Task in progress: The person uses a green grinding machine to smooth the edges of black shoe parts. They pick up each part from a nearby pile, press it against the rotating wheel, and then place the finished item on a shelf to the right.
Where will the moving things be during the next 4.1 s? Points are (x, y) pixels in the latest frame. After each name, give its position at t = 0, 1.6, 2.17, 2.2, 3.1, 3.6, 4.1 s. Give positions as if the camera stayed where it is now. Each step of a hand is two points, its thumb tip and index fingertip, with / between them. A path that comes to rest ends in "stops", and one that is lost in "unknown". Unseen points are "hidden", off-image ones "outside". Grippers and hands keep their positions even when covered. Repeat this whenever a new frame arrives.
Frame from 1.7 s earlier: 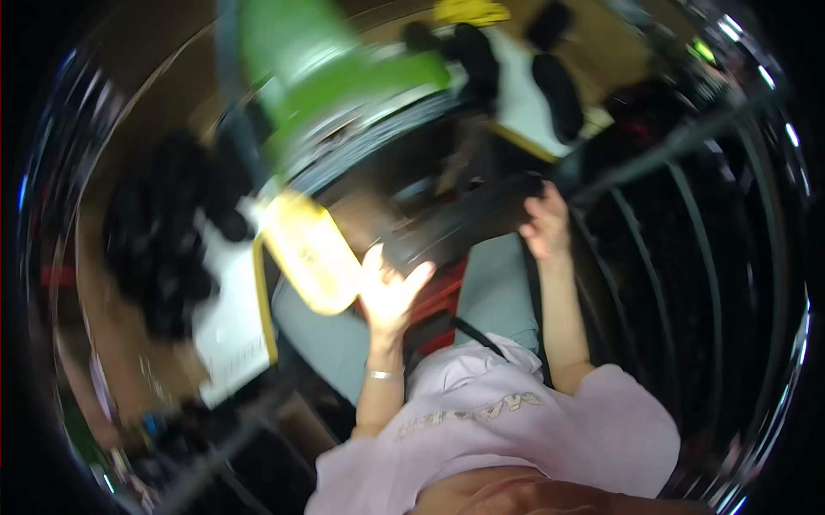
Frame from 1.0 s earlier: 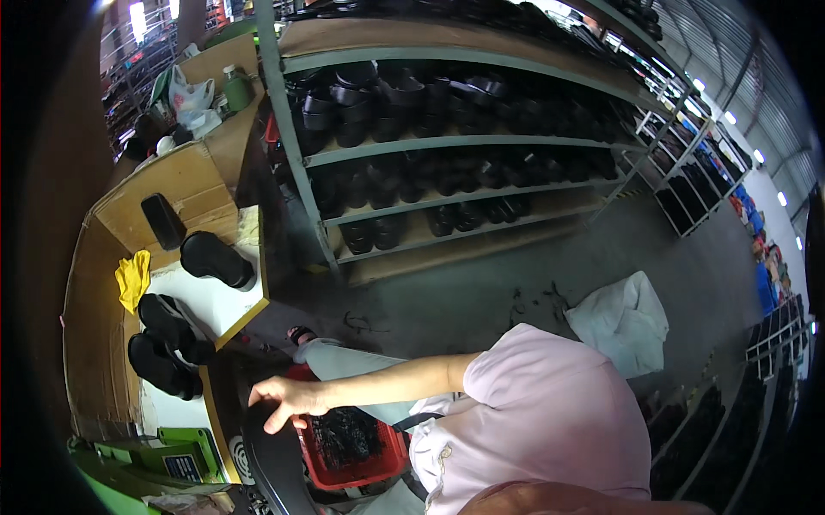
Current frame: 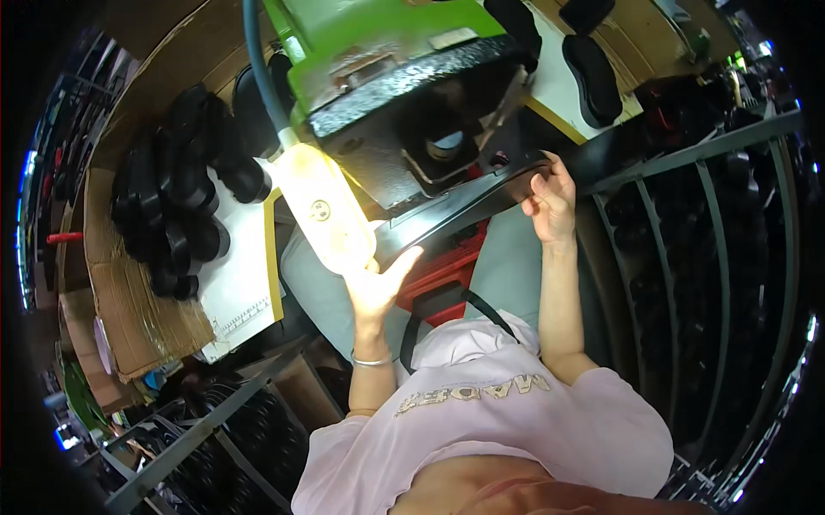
black shoe sole: (462, 209) (416, 213) (382, 236) (382, 238) (436, 219) (429, 216) (414, 225)
left hand: (414, 250)/(385, 225) (347, 246)/(329, 232) (340, 275)/(311, 263) (340, 278)/(309, 266) (409, 243)/(387, 232) (406, 242)/(382, 231) (377, 246)/(363, 236)
right hand: (534, 174)/(535, 153) (482, 184)/(486, 168) (440, 205)/(444, 183) (438, 207)/(443, 184) (469, 202)/(473, 181) (465, 205)/(466, 176) (448, 207)/(456, 180)

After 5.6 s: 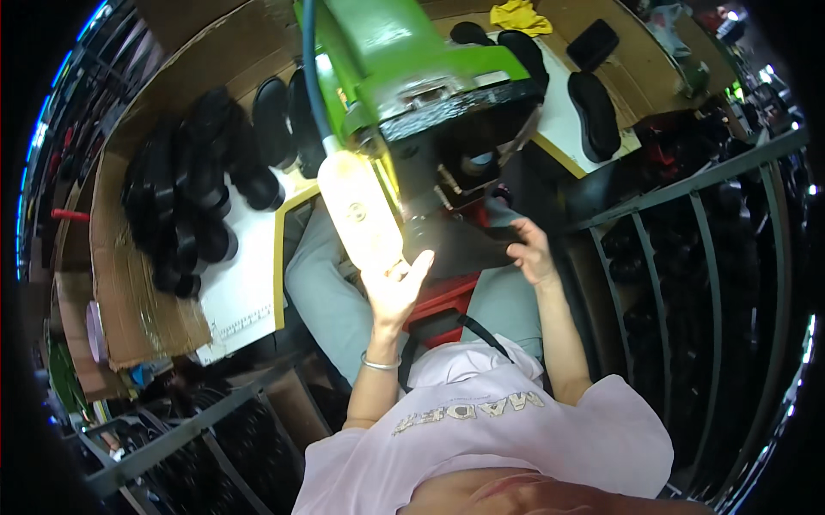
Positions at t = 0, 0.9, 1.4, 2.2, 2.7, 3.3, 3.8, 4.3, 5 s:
black shoe sole: (458, 247) (488, 243) (497, 218) (475, 223) (490, 216) (485, 221) (494, 221) (489, 217) (462, 226)
left hand: (423, 258)/(410, 246) (435, 251)/(426, 240) (436, 247)/(426, 230) (408, 259)/(391, 232) (421, 246)/(419, 235) (404, 242)/(405, 239) (420, 259)/(429, 252) (429, 254)/(415, 240) (406, 251)/(383, 228)
right hand: (507, 248)/(508, 225) (540, 244)/(542, 218) (559, 197)/(564, 159) (529, 197)/(543, 147) (536, 213)/(560, 156) (533, 215)/(551, 160) (542, 215)/(559, 156) (539, 209)/(554, 156) (508, 203)/(524, 154)

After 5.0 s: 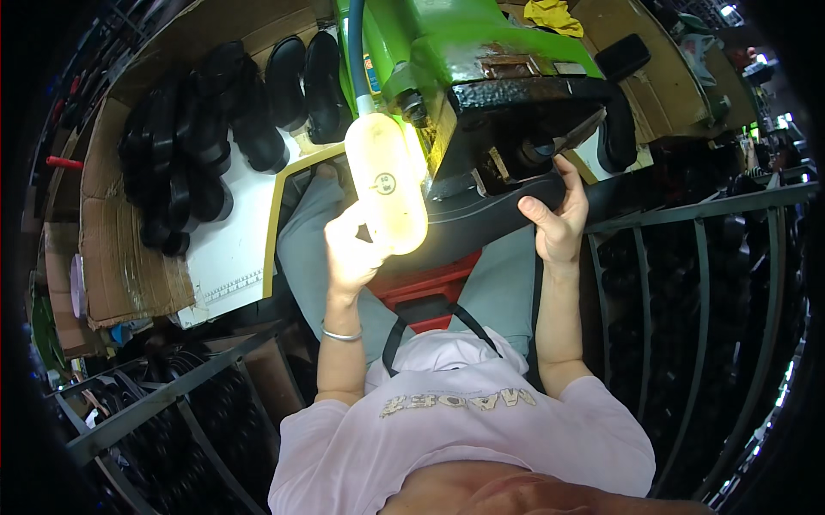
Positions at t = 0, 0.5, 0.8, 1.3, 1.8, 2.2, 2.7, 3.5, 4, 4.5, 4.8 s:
black shoe sole: (470, 216) (469, 218) (449, 227) (433, 238) (423, 237) (416, 265) (784, 176) (618, 95) (615, 128) stops
black shoe sole: (325, 88) (325, 88) (325, 88) (325, 88) (325, 88) (325, 88) (325, 88) (309, 84) (318, 140) (438, 265) (466, 254)
left hand: (408, 235)/(387, 208) (447, 232)/(415, 214) (403, 237)/(370, 224) (395, 259)/(359, 248) (381, 257)/(343, 253) (403, 288)/(388, 286) (418, 225)/(415, 224) (329, 124)/(319, 110) (355, 205)/(336, 204) (399, 282)/(393, 238) (471, 249)/(459, 219)
right hand: (521, 200)/(544, 153) (514, 215)/(542, 165) (478, 228)/(507, 178) (452, 238)/(495, 186) (441, 241)/(481, 196) (411, 260)/(446, 203) (653, 189)/(663, 187) (626, 174)/(622, 148) (491, 217)/(486, 201) (475, 287)/(468, 271) (475, 318)/(452, 299)

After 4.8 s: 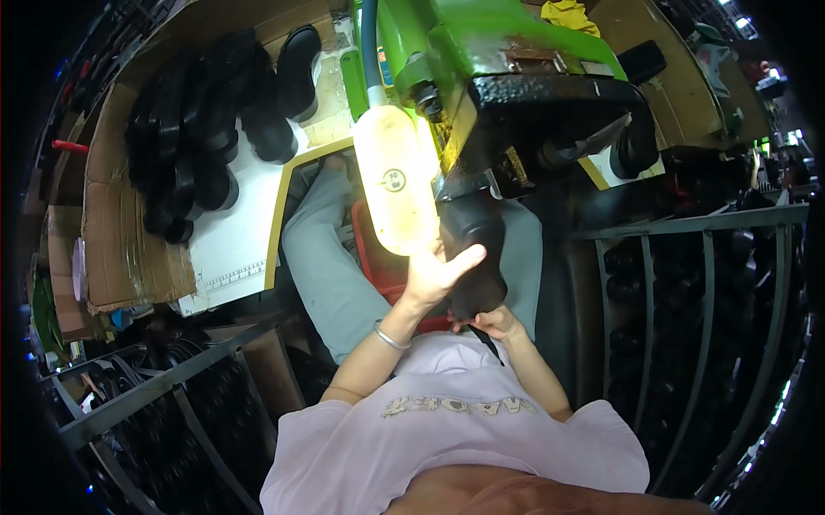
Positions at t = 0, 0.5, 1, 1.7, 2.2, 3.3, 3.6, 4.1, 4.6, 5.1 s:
black shoe sole: (473, 255) (496, 251) (495, 224) (511, 236) (514, 206) (494, 218) (466, 226) (419, 245) (429, 240) (410, 258)
left hand: (478, 250)/(468, 219) (462, 251)/(451, 225) (404, 229)/(411, 203) (410, 224)/(408, 213) (461, 238)/(433, 213) (434, 257)/(402, 205) (394, 243)/(367, 201) (347, 266)/(321, 230) (356, 257)/(328, 230) (363, 306)/(353, 276)
right hand: (478, 319)/(456, 299) (534, 283)/(532, 257) (576, 208)/(578, 185) (587, 229)/(590, 209) (589, 178)/(588, 165) (577, 184)/(574, 157) (544, 199)/(547, 180) (500, 216)/(511, 194) (497, 214)/(506, 190) (447, 231)/(457, 198)

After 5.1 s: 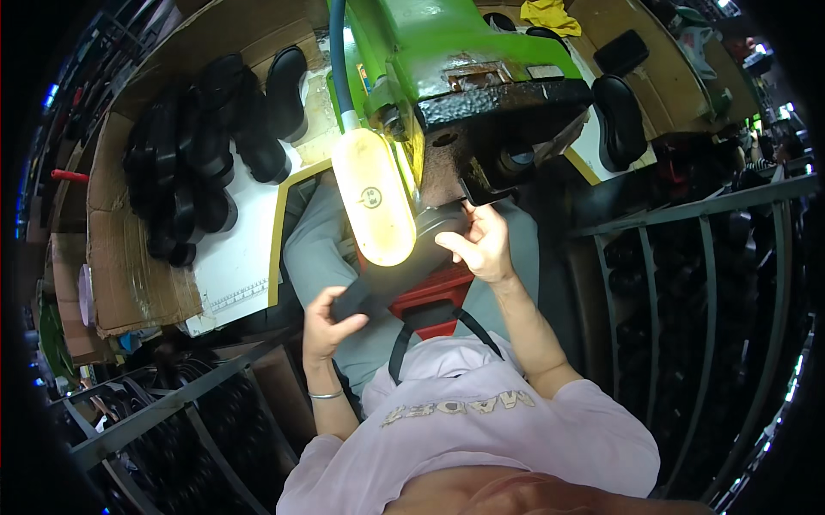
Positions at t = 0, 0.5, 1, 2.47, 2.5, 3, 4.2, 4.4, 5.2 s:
black shoe sole: (402, 268) (456, 246) (465, 258) (457, 235) (453, 236) (476, 219) (421, 262) (431, 257) (417, 253)
left hand: (365, 317)/(353, 289) (445, 228)/(439, 223) (445, 254)/(430, 243) (384, 267)/(373, 247) (379, 269)/(368, 251) (452, 231)/(423, 210) (403, 284)/(383, 278) (432, 287)/(408, 268) (405, 268)/(390, 247)
right hand: (439, 238)/(447, 205) (429, 288)/(431, 253) (490, 303)/(484, 272) (520, 210)/(525, 173) (515, 211)/(521, 173) (535, 204)/(548, 169) (427, 261)/(461, 203) (437, 264)/(471, 210) (436, 256)/(463, 210)

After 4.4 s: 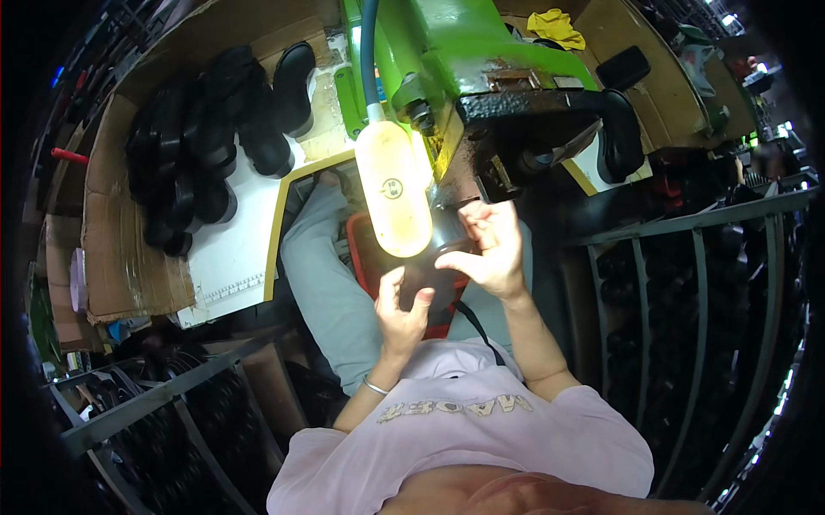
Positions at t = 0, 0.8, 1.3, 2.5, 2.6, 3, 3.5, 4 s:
black shoe sole: (432, 257) (417, 250) (413, 241) (411, 246) (410, 250) (450, 249) (606, 103) (585, 100)
black shoe sole: (294, 89) (294, 89) (294, 89) (294, 89) (294, 89) (294, 89) (294, 89) (303, 121)
left hand: (431, 287)/(407, 268) (405, 267)/(391, 246) (431, 245)/(416, 219) (409, 251)/(394, 228) (388, 258)/(379, 236) (409, 263)/(398, 230) (287, 141)/(283, 132) (325, 164)/(319, 161)
right hand: (437, 265)/(474, 212) (436, 257)/(465, 213) (473, 243)/(496, 208) (447, 254)/(473, 216) (427, 258)/(452, 214) (466, 282)/(482, 229) (574, 153)/(587, 140) (590, 160)/(589, 148)

